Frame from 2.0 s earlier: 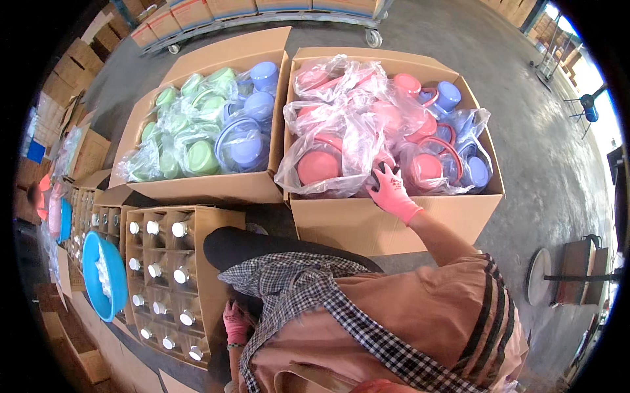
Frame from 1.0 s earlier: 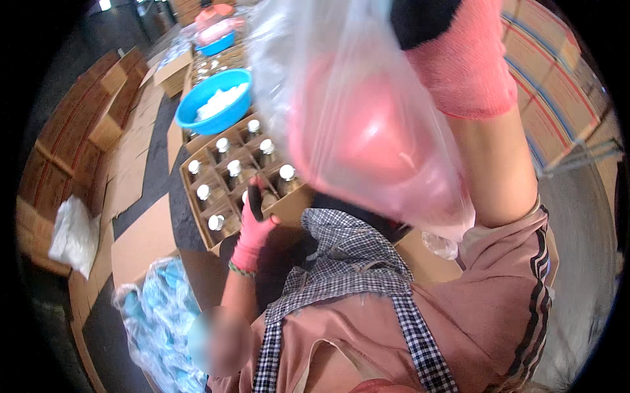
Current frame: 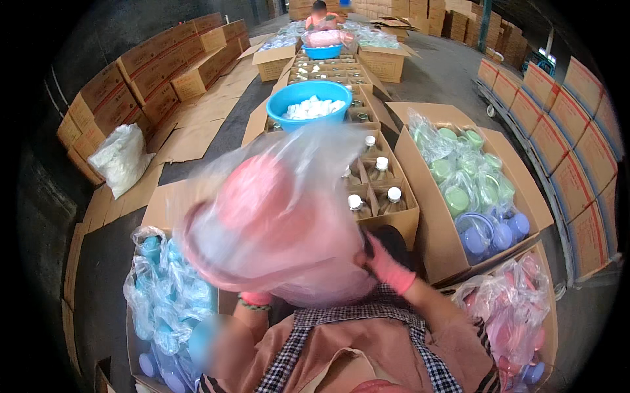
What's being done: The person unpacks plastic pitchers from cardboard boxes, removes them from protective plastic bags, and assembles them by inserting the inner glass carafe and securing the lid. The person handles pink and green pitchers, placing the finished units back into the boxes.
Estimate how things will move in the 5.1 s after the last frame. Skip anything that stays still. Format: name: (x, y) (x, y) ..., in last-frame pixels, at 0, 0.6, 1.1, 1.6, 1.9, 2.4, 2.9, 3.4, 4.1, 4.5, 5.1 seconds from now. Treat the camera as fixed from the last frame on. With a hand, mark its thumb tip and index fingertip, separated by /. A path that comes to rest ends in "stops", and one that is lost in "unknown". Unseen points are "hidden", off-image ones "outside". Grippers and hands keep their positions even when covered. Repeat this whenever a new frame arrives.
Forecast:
pink pitcher body: (285, 231) (329, 220) (351, 213) (381, 235) (389, 248) (380, 248) (394, 228) (335, 213) (333, 239) (340, 244) (339, 242)
round pink screw-on base: hidden hidden hidden hidden hidden hidden (323, 240) (335, 157) (326, 187) (338, 193) (336, 191)
clear plastic bag: (290, 201) (326, 269) (337, 276) (339, 280) (330, 281) (325, 279) (308, 279) (322, 281) (322, 287) stops
left hand: (274, 248)/(275, 219) (317, 271)/(311, 248) (327, 274)/(321, 253) (331, 281)/(336, 259) (328, 286)/(330, 265) (307, 289)/(307, 276) (278, 275)/(280, 263) (315, 307)/(323, 297) (307, 259)/(311, 252) (317, 191)/(311, 180) (310, 188)/(310, 175)
right hand: (348, 258)/(354, 226) (360, 240)/(368, 208) (399, 266)/(406, 238) (415, 183)/(417, 163) (436, 177)/(453, 180) (377, 268)/(366, 240) (435, 185)/(442, 168) (349, 267)/(359, 253) (355, 307)/(363, 297) (365, 175)/(353, 176) (365, 172)/(359, 172)

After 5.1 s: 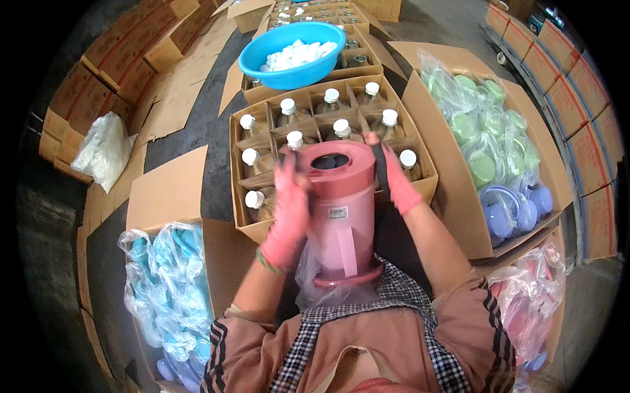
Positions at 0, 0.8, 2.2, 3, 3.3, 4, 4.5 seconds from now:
round pink screw-on base: (333, 167) (339, 169) (261, 154) (213, 170) (177, 182) (239, 205) (247, 206)
silver glass liner with white cap: (408, 165) hidden (400, 171) (369, 53) (248, 99) (318, 159) (331, 182)
left hand: (296, 171)/(296, 150) (322, 221)/(302, 186) (255, 186)/(258, 169) (264, 134)/(274, 119) (210, 128)/(219, 114) (247, 177)/(275, 160) (261, 182)/(281, 173)
right hand: (369, 137)/(362, 135) (408, 197)/(395, 115) (396, 169)/(404, 154) (496, 112)/(484, 106) (334, 159)/(331, 108) (345, 172)/(347, 129) (340, 194)/(331, 176)

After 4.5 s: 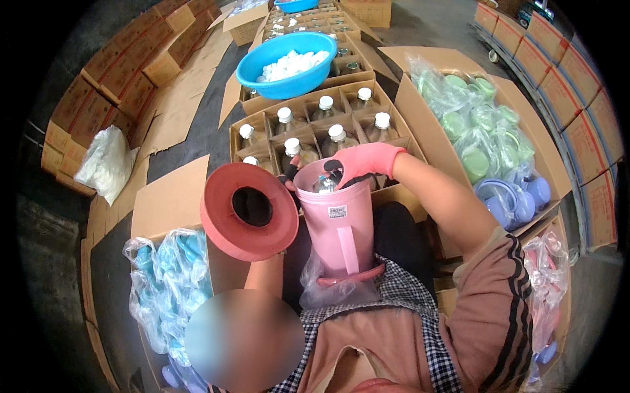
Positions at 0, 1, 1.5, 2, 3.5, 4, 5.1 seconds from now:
pink pitcher body: (338, 224) (337, 222) (340, 229) (338, 230) (336, 230) (345, 243) (332, 253)
round pink screw-on base: (250, 210) (327, 170) (328, 174) (326, 177) (325, 178) (341, 193) (343, 202)
left hand: (262, 186)/(281, 178) (289, 181)/(292, 162) (309, 212)/(293, 169) (308, 213)/(294, 177) (284, 170)/(289, 162) (297, 180)/(319, 172) (295, 184)/(317, 172)
right hand: (337, 194)/(328, 178) (356, 145)/(341, 147) (366, 198)/(360, 160) (364, 201)/(351, 170) (362, 151)/(358, 152) (347, 184)/(345, 171) (344, 201)/(350, 194)

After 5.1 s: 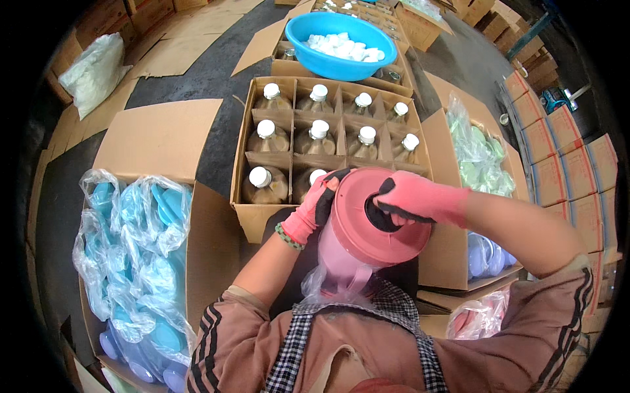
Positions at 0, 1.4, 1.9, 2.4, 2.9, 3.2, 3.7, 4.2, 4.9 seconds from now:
pink pitcher body: (349, 260) (393, 239) (354, 244) (387, 246) (387, 246) (387, 246) (387, 246) (371, 236) (425, 227)
round pink screw-on base: (381, 214) (436, 193) (372, 198) (394, 200) (430, 204) (430, 204) (430, 204) (415, 209) (494, 166)
clear plastic bag: (317, 288) (324, 294) (183, 102) (408, 180) (400, 155) (354, 114) (369, 187) (353, 192) (405, 192)
left hand: (336, 175)/(356, 171) (291, 289)/(293, 272) (126, 197)/(109, 182) (355, 308)/(373, 305) (294, 65)/(293, 61) (303, 129)/(286, 109) (297, 218)/(298, 210) (299, 307)/(318, 295) (305, 243)/(287, 204)
right hand: (385, 214)/(389, 208) (399, 270)/(394, 274) (356, 283)/(357, 273) (384, 229)/(388, 199) (388, 278)/(381, 262) (402, 182)/(399, 180) (387, 278)/(387, 264) (344, 281)/(350, 267) (407, 298)/(430, 268)

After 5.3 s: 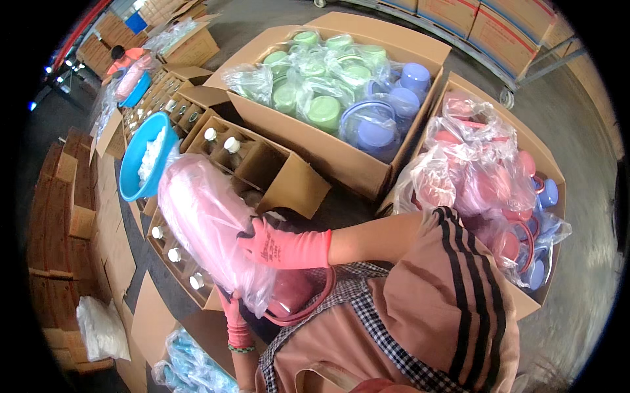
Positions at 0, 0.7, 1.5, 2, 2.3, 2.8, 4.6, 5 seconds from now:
pink pitcher body: (226, 236) hidden hidden hidden hidden hidden hidden (333, 120)
clear plastic bag: (215, 226) hidden hidden hidden hidden hidden hidden (319, 119)
green pitcher: (324, 112) (324, 112) (324, 112) (324, 112) (324, 112) (321, 116) (188, 326) (200, 327)
clear plastic bag: (324, 95) (324, 95) (324, 95) (324, 95) (324, 95) (330, 104) (147, 352) (154, 358)
left hand: (233, 288)/(219, 274) (317, 147)/(309, 138) (340, 121)/(340, 101) (342, 103)/(322, 80) (350, 110)/(349, 99) (324, 106)/(318, 104) (82, 367)/(63, 336) (89, 365)/(71, 330)

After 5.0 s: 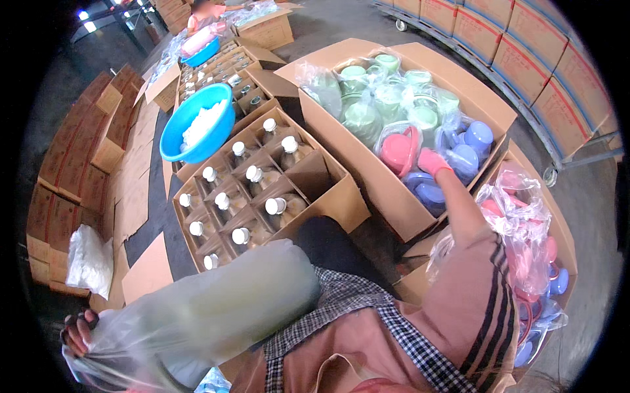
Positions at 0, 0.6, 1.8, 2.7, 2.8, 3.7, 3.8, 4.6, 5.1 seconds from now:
clear plastic bag: (386, 145) (386, 130) (386, 130) (386, 130) (386, 130) hidden hidden hidden hidden
green pitcher: (212, 309) (204, 307) (180, 313) (201, 276) (204, 284) (161, 317) (175, 305) (185, 282) (168, 301)
clear plastic bag: (157, 329) (189, 260) (287, 276) (266, 283) (260, 279) (237, 289) (234, 287) (248, 274) (237, 282)
left hand: (85, 320)/(73, 276) (124, 225)/(129, 197) (320, 300)/(305, 272) (333, 299)/(318, 267) (341, 293)/(324, 261) (327, 310)/(325, 283) (325, 310)/(326, 282) (327, 306)/(331, 287) (304, 290)/(292, 264)
right hand: (418, 160)/(422, 156) (279, 249)/(270, 240) (331, 303)/(319, 286) (336, 304)/(322, 290) (333, 307)/(321, 291) (349, 255)/(319, 166) (356, 251)/(337, 162) (340, 213)/(345, 161) (318, 300)/(302, 299)

